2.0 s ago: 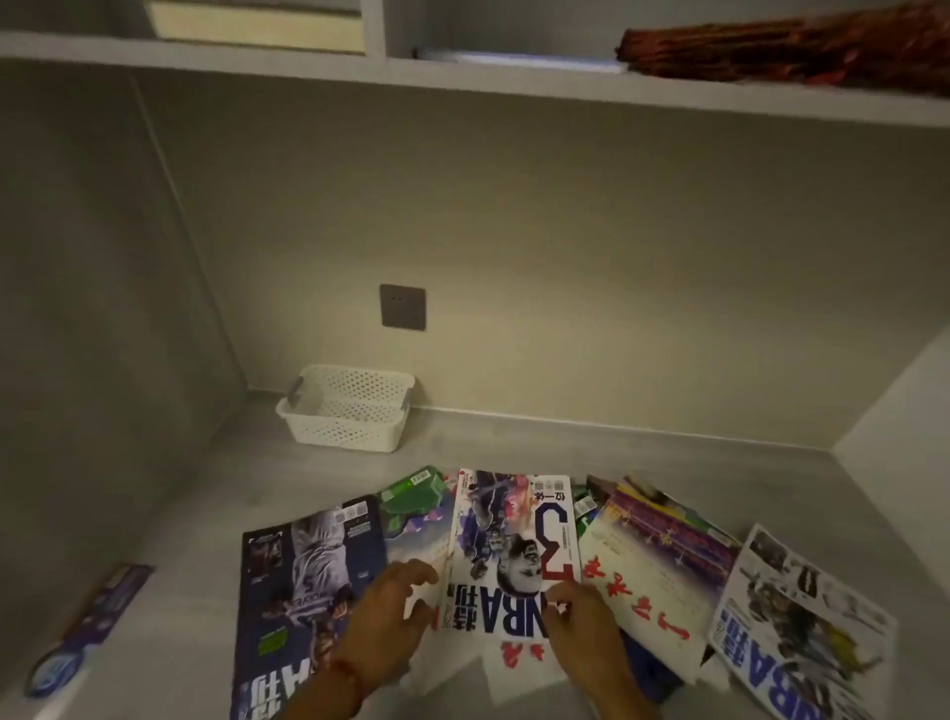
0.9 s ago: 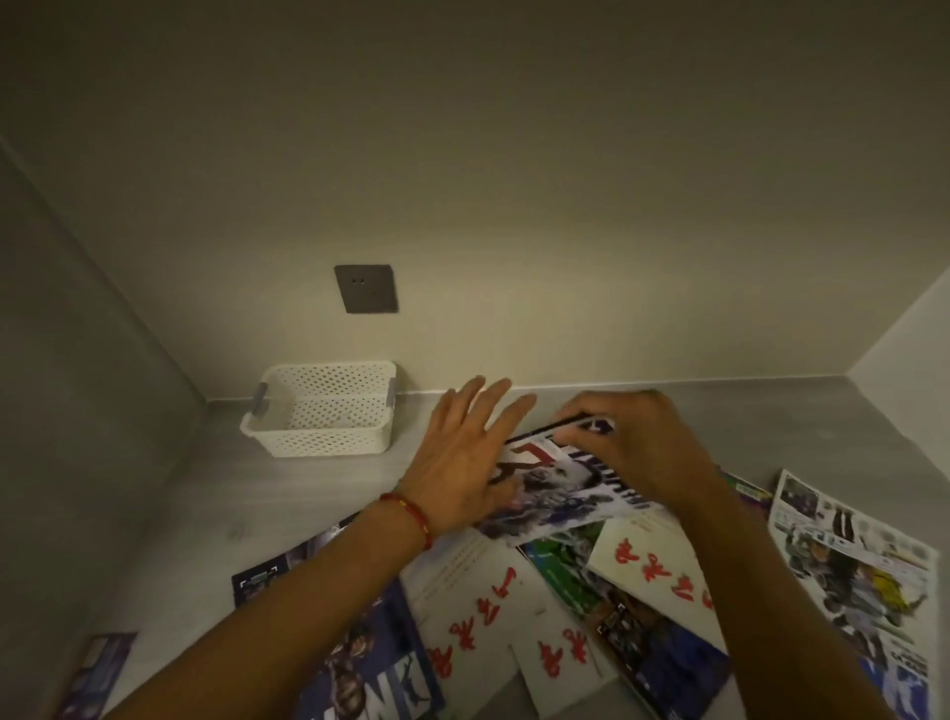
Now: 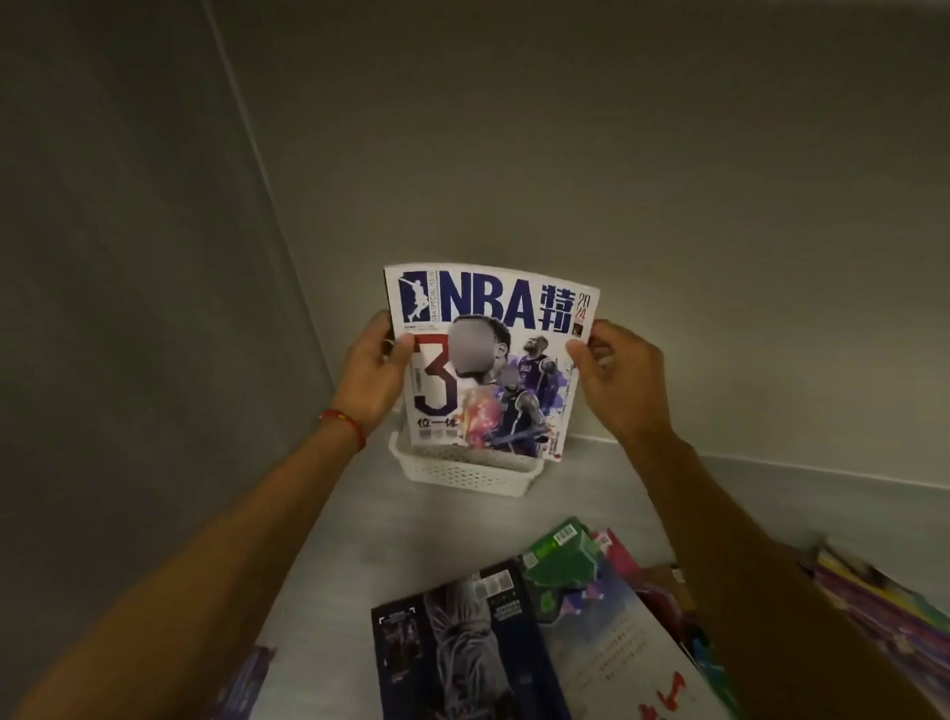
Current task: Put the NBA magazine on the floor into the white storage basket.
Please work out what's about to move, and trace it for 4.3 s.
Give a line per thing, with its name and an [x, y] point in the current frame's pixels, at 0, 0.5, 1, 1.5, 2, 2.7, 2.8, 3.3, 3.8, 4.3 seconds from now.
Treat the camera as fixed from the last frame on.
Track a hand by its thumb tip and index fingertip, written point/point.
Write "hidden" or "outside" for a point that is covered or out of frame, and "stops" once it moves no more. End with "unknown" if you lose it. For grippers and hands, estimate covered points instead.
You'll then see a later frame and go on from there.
white NBA magazine with large 3: [487, 364] [491, 383] [498, 382] [474, 367] [409, 344] stops
white NBA magazine with MVP vs DPOY cover: outside outside outside outside outside outside outside outside [819, 607] [544, 441]
left hand: [412, 332]/[414, 326] [408, 353]/[416, 359] [422, 375]/[416, 347] [493, 423]/[500, 390] [851, 715]/[864, 673] outside outside outside [876, 614]/[886, 579] [478, 416]/[472, 409]
right hand: [572, 342]/[573, 340] [540, 361]/[540, 370] [533, 374]/[536, 366] [604, 507]/[600, 492] outside outside outside outside outside [636, 432]/[632, 421]

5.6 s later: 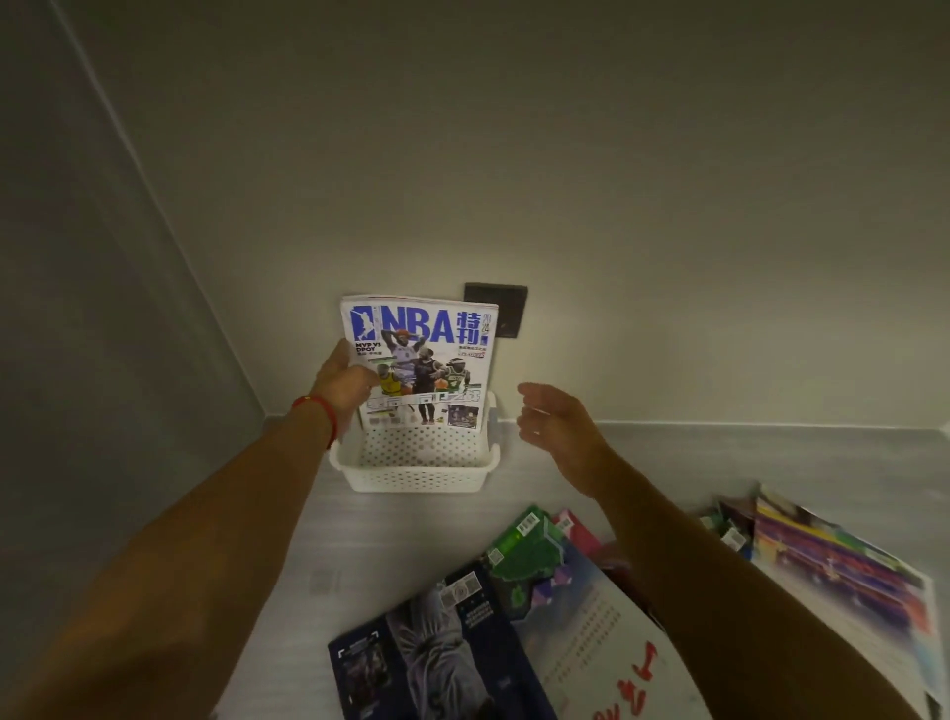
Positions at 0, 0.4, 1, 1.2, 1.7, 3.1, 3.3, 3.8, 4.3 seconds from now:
Shanxi Elderly magazine with purple night scene: [839, 594] [839, 594] [839, 594] [858, 633] outside [417, 370] [418, 381] [420, 364] [423, 345]
left hand: [381, 385]/[368, 345] [533, 486]/[554, 459] [789, 706]/[775, 666] [793, 711]/[784, 673] [918, 590]/outside [346, 364]/[348, 365] [354, 370]/[356, 373] [369, 406]/[359, 381] outside/[483, 665]
right hand: [522, 422]/[520, 394] [725, 583]/[716, 585] [855, 676]/[933, 677] [866, 690]/[928, 700] outside [484, 342]/[487, 357] [481, 357]/[479, 360] [519, 455]/[509, 448] [549, 699]/[550, 705]

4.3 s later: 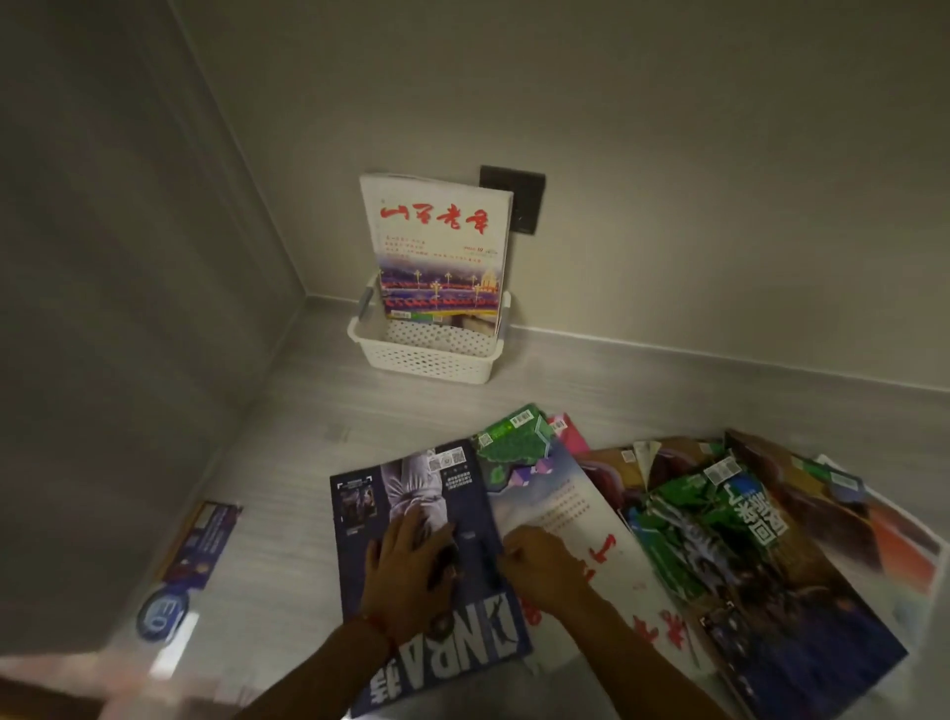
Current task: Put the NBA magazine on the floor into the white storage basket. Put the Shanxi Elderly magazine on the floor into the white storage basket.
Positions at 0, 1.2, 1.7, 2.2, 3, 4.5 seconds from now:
navy NBA magazine with Wolves player: [425, 567] [460, 437] [410, 236] [429, 264] [436, 258] [436, 258]
Shanxi Elderly magazine with green landscape: [552, 512] [552, 512] [552, 512] [552, 512] [552, 512] [528, 480]
left hand: [455, 576]/[453, 517] [403, 424]/[414, 400] [327, 230]/[333, 233] [368, 255]/[370, 265] [458, 420]/[472, 390] [485, 429]/[503, 414]
right hand: [503, 553]/[504, 560] [559, 381]/[532, 392] [489, 218]/[498, 210] [495, 247]/[489, 253] [598, 516]/[611, 495] [640, 399]/[661, 366]

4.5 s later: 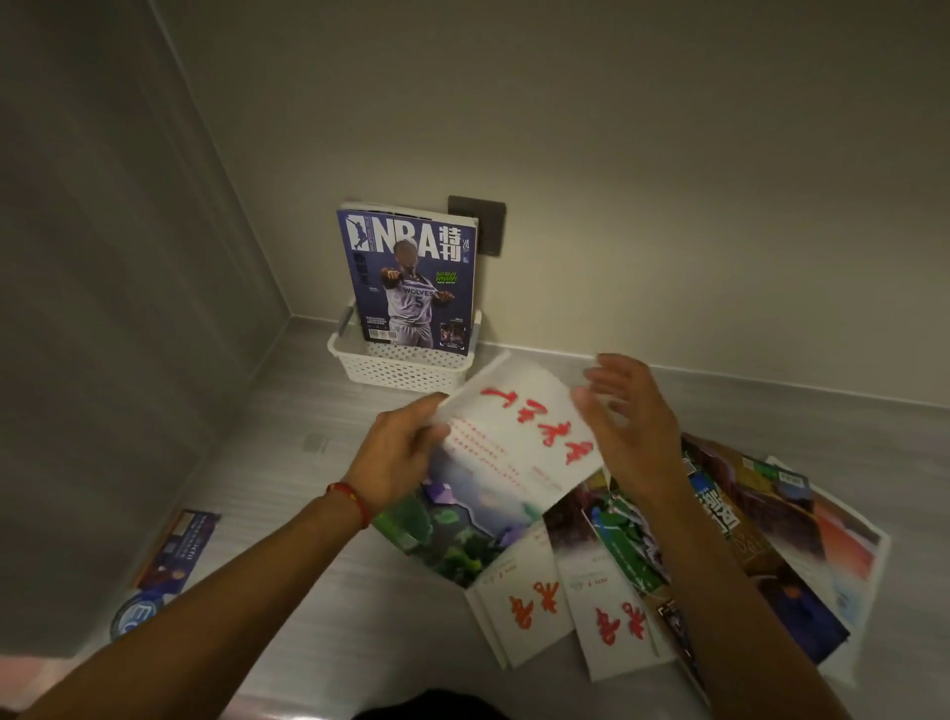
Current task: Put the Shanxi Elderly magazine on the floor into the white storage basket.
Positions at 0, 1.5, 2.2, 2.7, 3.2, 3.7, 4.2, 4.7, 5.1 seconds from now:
Shanxi Elderly magazine with green landscape: [487, 468] [410, 282] [407, 279] [407, 279] [407, 279] [407, 279] [407, 279] [407, 279] hidden
dark NBA magazine with green court: [727, 572] [727, 572] [727, 572] [695, 588] [807, 539] [538, 444] [384, 255] [403, 282] [409, 278]
left hand: [448, 423]/[464, 409] [357, 284]/[360, 267] [527, 529]/[556, 498] [575, 587]/[596, 550] [723, 520]/[749, 457] [485, 418]/[488, 400] [323, 254]/[332, 238] [351, 262]/[355, 276] [371, 288]/[360, 276]
right hand: [580, 388]/[600, 361] [455, 295]/[474, 281] [722, 571]/[728, 545] [775, 623]/[811, 610] [840, 508]/[816, 480] [616, 423]/[599, 408] [460, 261]/[465, 263] [461, 270]/[456, 282] [463, 316]/[476, 294]

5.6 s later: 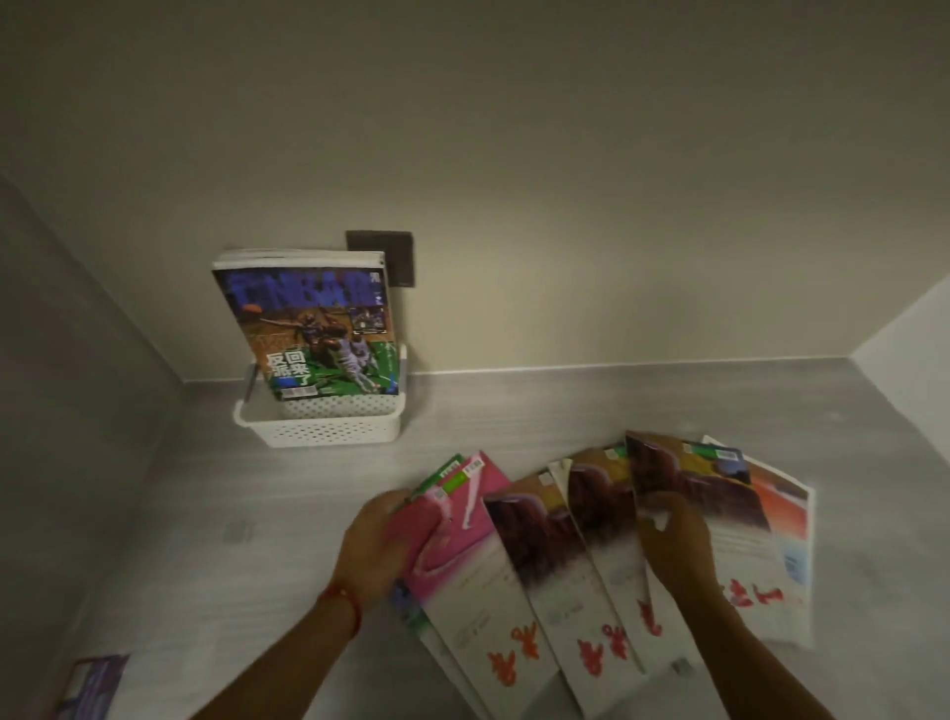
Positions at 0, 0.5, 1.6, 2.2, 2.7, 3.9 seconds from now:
Shanxi Elderly magazine with canyon cover: [710, 527] [710, 527] [501, 462] [292, 310] [303, 337] [313, 322]
left hand: [425, 514]/[428, 497] [548, 634]/[559, 579] [447, 442]/[452, 414] [213, 312]/[212, 295] [236, 331]/[245, 336] [511, 595]/[528, 548]
right hand: [642, 518]/[644, 505] [727, 594]/[798, 585] [639, 364]/[664, 325] [379, 314]/[380, 322] [378, 334]/[375, 335] [685, 579]/[736, 551]

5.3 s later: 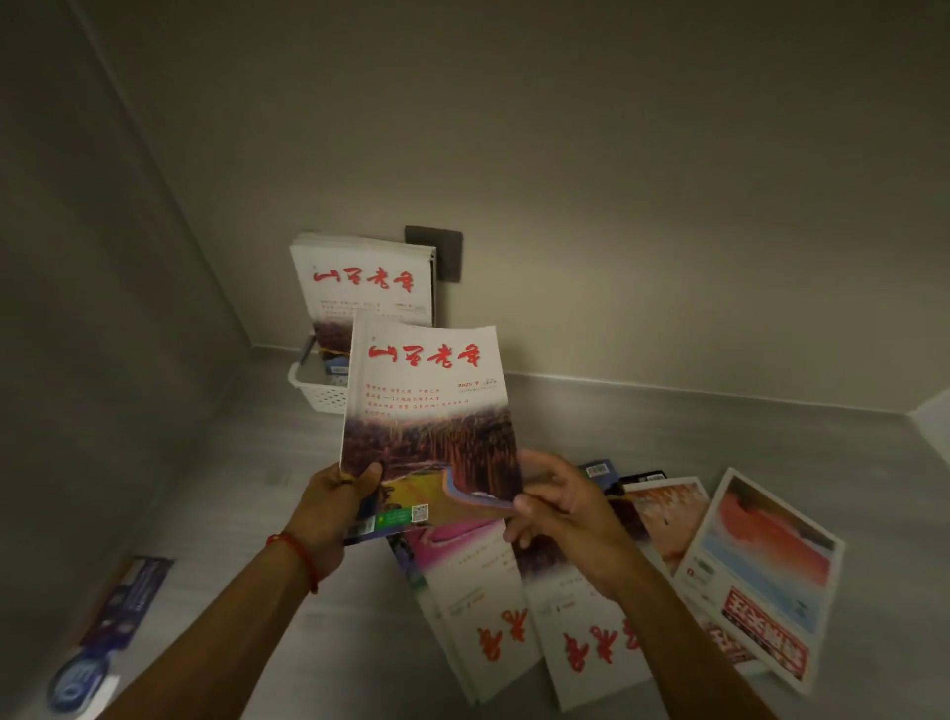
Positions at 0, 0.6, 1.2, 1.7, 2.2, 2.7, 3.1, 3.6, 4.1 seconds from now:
Shanxi Elderly magazine with canyon cover: [427, 428] [434, 441] [381, 398] [351, 269] [359, 304] [370, 318] stops
Shanxi Elderly magazine with canyon cover: [586, 609] [586, 609] [586, 609] [586, 609] [586, 609] [586, 609] [586, 609] [586, 609] [603, 494]
left hand: [384, 467]/[393, 469] [392, 490]/[404, 497] [324, 434]/[334, 440] [284, 296]/[290, 281] [302, 295]/[311, 305] [324, 347]/[327, 330] [449, 498]/[460, 476] [513, 604]/[531, 551] [627, 512]/[625, 437]
right hand: [516, 501]/[518, 452] [462, 482]/[454, 452] [469, 418]/[480, 390] [411, 289]/[422, 267] [413, 302]/[422, 308] [415, 346]/[415, 326] [553, 506]/[538, 496] [659, 624]/[675, 606] [691, 471]/[681, 463]

